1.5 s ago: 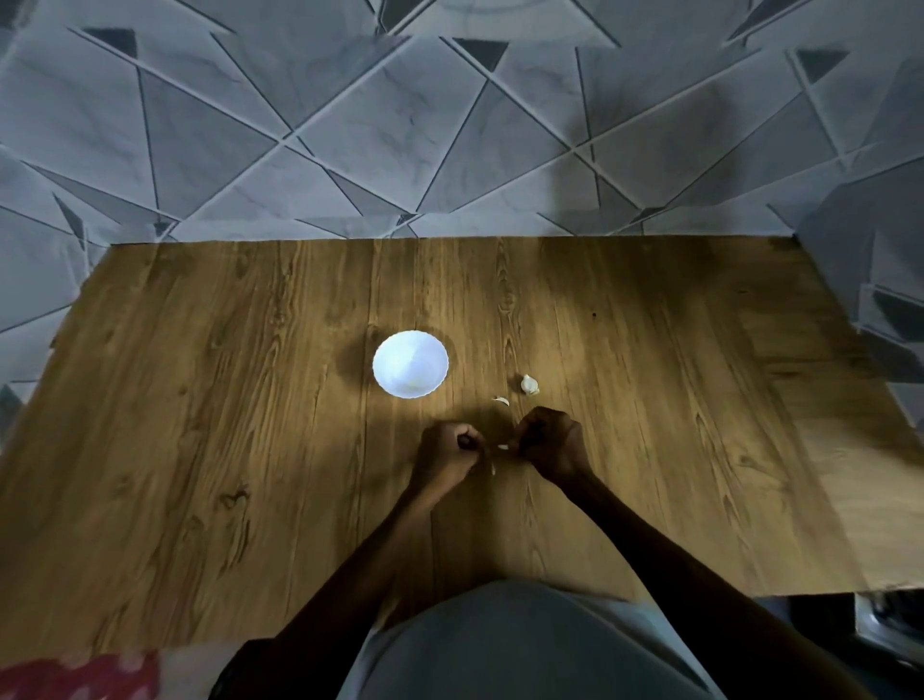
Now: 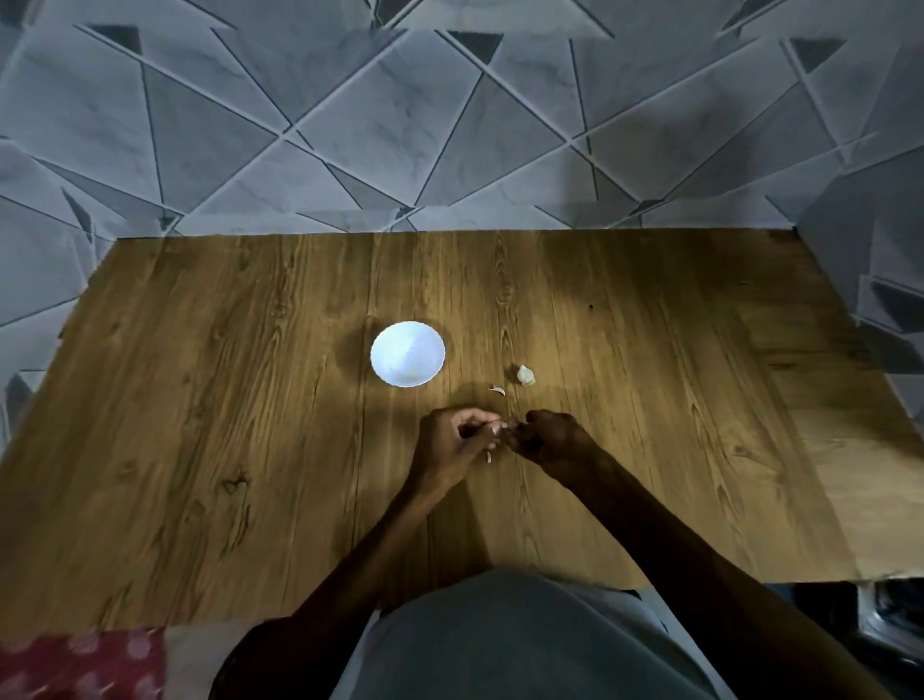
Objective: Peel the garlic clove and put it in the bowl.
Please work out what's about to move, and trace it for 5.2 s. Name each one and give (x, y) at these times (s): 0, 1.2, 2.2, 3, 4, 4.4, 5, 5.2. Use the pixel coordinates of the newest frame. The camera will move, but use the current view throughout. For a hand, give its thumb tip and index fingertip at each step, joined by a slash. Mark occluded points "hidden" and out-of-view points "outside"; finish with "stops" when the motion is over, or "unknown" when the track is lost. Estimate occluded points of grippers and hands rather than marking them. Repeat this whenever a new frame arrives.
first garlic clove: (501, 429) (491, 416) (491, 416) (494, 415) (493, 418) (499, 414) stops
left hand: (496, 425)/(498, 419) (486, 412)/(488, 414) (488, 416)/(490, 414) (486, 419)/(490, 415) (487, 431)/(493, 430) (478, 442)/(484, 443) (490, 415)/(490, 407) (491, 413)/(496, 409)
right hand: (515, 431)/(514, 425) (502, 429)/(501, 422) (506, 413)/(524, 413) (506, 417)/(527, 406) (508, 420)/(525, 411) (513, 419)/(521, 416) (512, 416)/(524, 409) (514, 407)/(533, 401)

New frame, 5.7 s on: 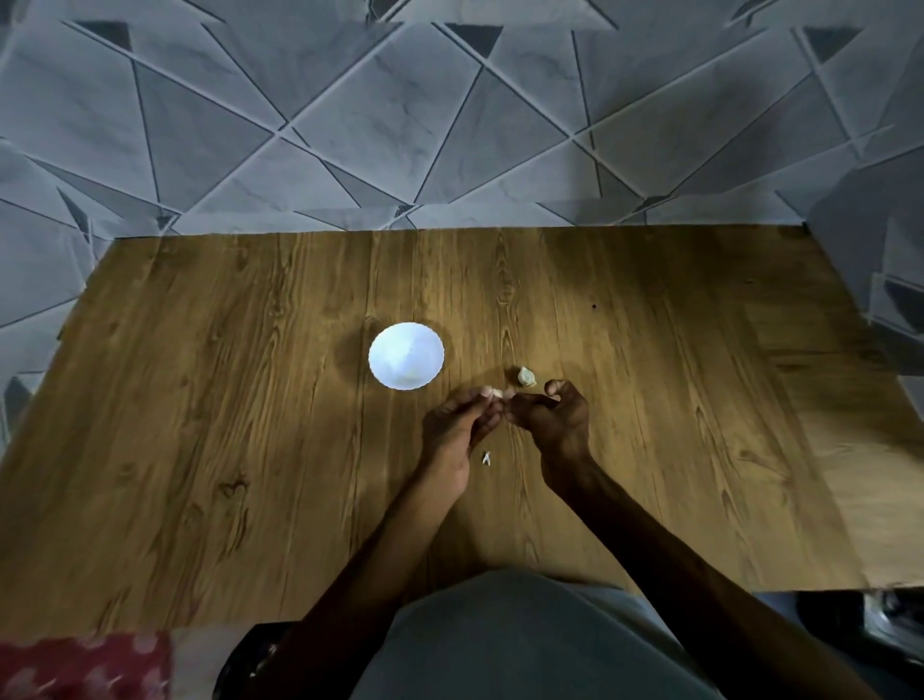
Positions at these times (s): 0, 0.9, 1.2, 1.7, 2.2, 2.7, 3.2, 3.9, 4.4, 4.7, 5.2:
first garlic clove: (497, 394) (500, 396) (503, 392) (499, 391) (499, 411) (501, 424) (489, 428) (468, 433) (454, 428) (455, 416) (455, 418)
left hand: (492, 397)/(495, 393) (492, 391)/(497, 395) (496, 395)/(498, 390) (494, 398)/(497, 386) (481, 423)/(490, 418) (493, 416)/(497, 413) (475, 422)/(481, 422) (459, 437)/(461, 430) (449, 432)/(449, 423) (450, 413)/(454, 413) (435, 440)/(438, 432)
right hand: (513, 397)/(544, 389) (516, 393)/(539, 388) (515, 390)/(536, 388) (518, 389)/(543, 388) (511, 410)/(531, 402) (516, 422)/(524, 414) (511, 419)/(513, 423) (501, 439)/(500, 434) (497, 433)/(485, 418) (491, 447)/(484, 441) (486, 462)/(482, 463)

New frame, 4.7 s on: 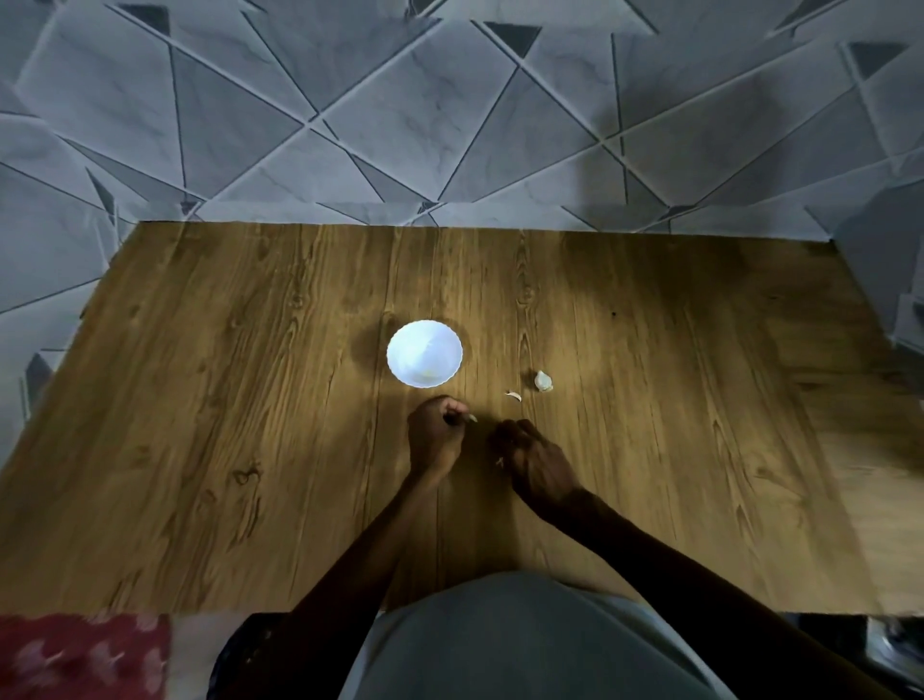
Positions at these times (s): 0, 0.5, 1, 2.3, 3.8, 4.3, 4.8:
bunch of garlic peels: (500, 462) hidden hidden (440, 483) outside hidden hidden
left hand: (466, 413)/(470, 413) (449, 440)/(453, 432) (448, 442)/(458, 440) (432, 453)/(450, 450) outside outside/(258, 695) outside
right hand: (505, 450)/(499, 444) (500, 465)/(495, 465) (499, 462)/(494, 450) (516, 455)/(507, 427) outside unknown

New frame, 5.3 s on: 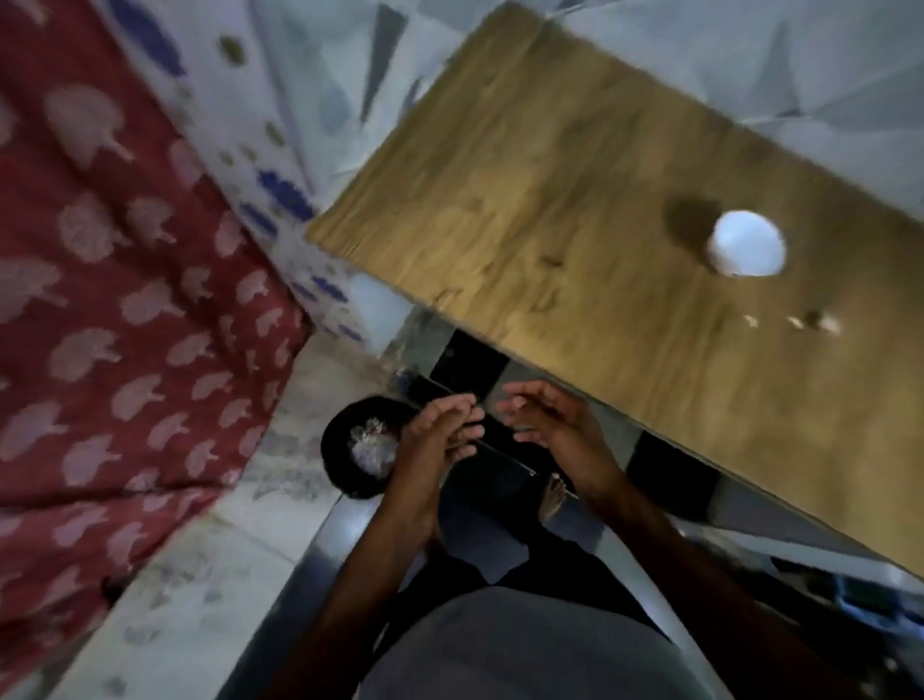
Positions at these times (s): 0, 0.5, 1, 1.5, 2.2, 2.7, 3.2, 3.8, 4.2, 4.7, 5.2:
first garlic clove: (751, 320) (751, 320) (753, 321) (786, 262) hidden hidden hidden hidden hidden hidden hidden
second garlic clove: (795, 322) (795, 322) (795, 322) (795, 322) (795, 322) (800, 335) (808, 338) (818, 342) (825, 345) (827, 344) (840, 340)
left hand: (460, 409)/(474, 401) (734, 375)/(730, 375) (762, 317)/(773, 310) (798, 254)/(797, 262) (773, 238)/(777, 242) (777, 322)/(780, 325) (766, 357)/(764, 327) (765, 354)/(764, 329) (828, 341)/(826, 339) (838, 345)/(833, 321) (851, 337)/(833, 306)
right hand: (514, 401)/(503, 393) (780, 392)/(771, 379) (841, 339)/(832, 332) (831, 324)/(824, 317) (814, 318)/(802, 316) (810, 333)/(805, 330) (808, 362)/(811, 364) (806, 360)/(807, 366) (845, 348)/(835, 346) (838, 348)/(835, 344) (857, 341)/(850, 335)

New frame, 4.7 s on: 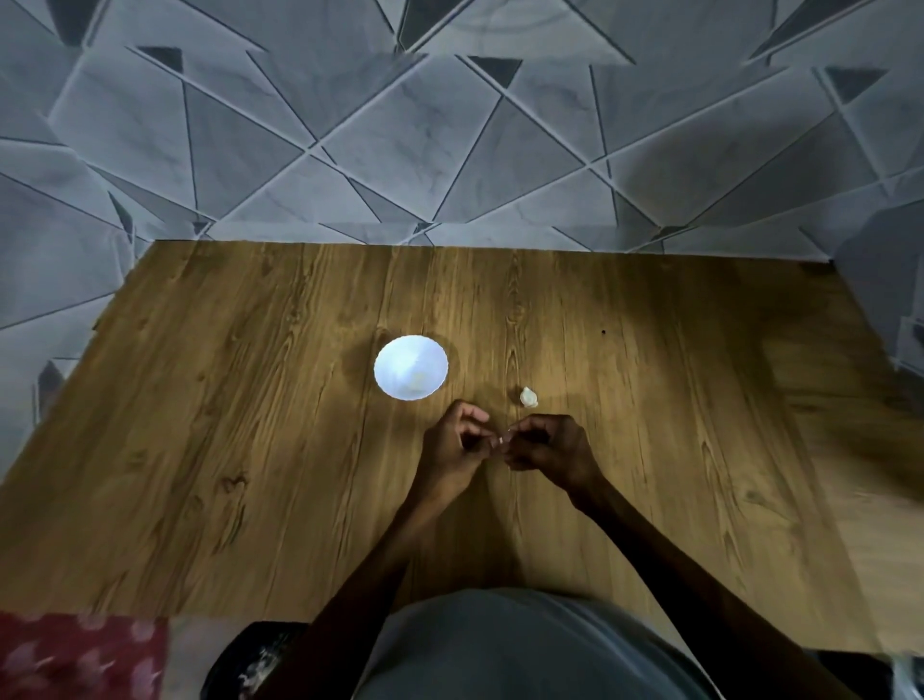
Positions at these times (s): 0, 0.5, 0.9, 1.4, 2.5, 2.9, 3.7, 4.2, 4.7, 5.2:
second garlic clove: (501, 440) (503, 435) (503, 434) (508, 446) (506, 444) (495, 430) (496, 424) (498, 420) stops
left hand: (501, 442)/(488, 420) (501, 434)/(478, 407) (502, 437)/(480, 409) (503, 435)/(495, 421) (501, 434)/(488, 422) (486, 432)/(488, 428) (486, 426)/(461, 414) (493, 424)/(493, 424) (506, 414)/(470, 399) (495, 417)/(465, 404)
right hand: (505, 443)/(505, 439) (509, 435)/(505, 429) (512, 431)/(508, 437) (510, 439)/(508, 449) (509, 442)/(507, 450) (497, 420)/(498, 433) (504, 420)/(496, 419) (501, 420)/(502, 419) (507, 413)/(504, 419) (510, 412)/(506, 412)

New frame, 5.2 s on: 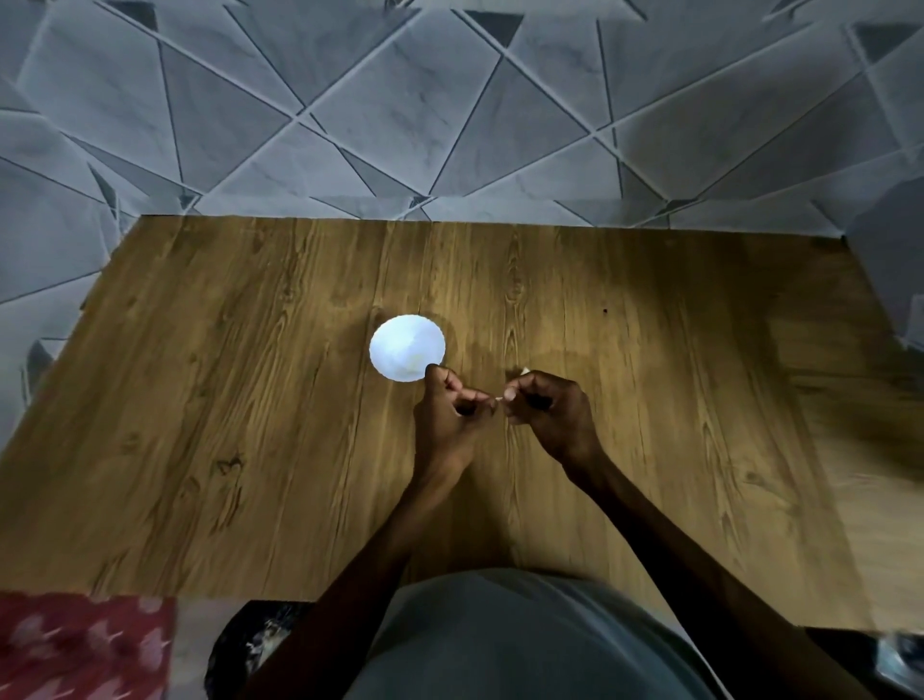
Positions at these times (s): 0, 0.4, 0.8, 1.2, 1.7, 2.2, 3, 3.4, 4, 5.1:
second garlic clove: (500, 400) (489, 406) (491, 420) (508, 430) (492, 427) (488, 418) (483, 411) (478, 405) (486, 401) (487, 401)
left hand: (493, 400)/(462, 387) (484, 405)/(457, 385) (487, 421)/(467, 401) (510, 432)/(493, 423) (483, 432)/(460, 422) (481, 421)/(459, 405) (479, 410)/(451, 386) (475, 404)/(444, 382) (486, 404)/(464, 363) (478, 406)/(462, 371)
right hand: (508, 394)/(504, 394) (491, 403)/(507, 381) (494, 417)/(511, 387) (509, 429)/(519, 400) (509, 428)/(503, 424) (496, 426)/(491, 421) (498, 414)/(488, 411) (488, 407)/(482, 406) (493, 408)/(490, 406) (493, 401)/(493, 403)

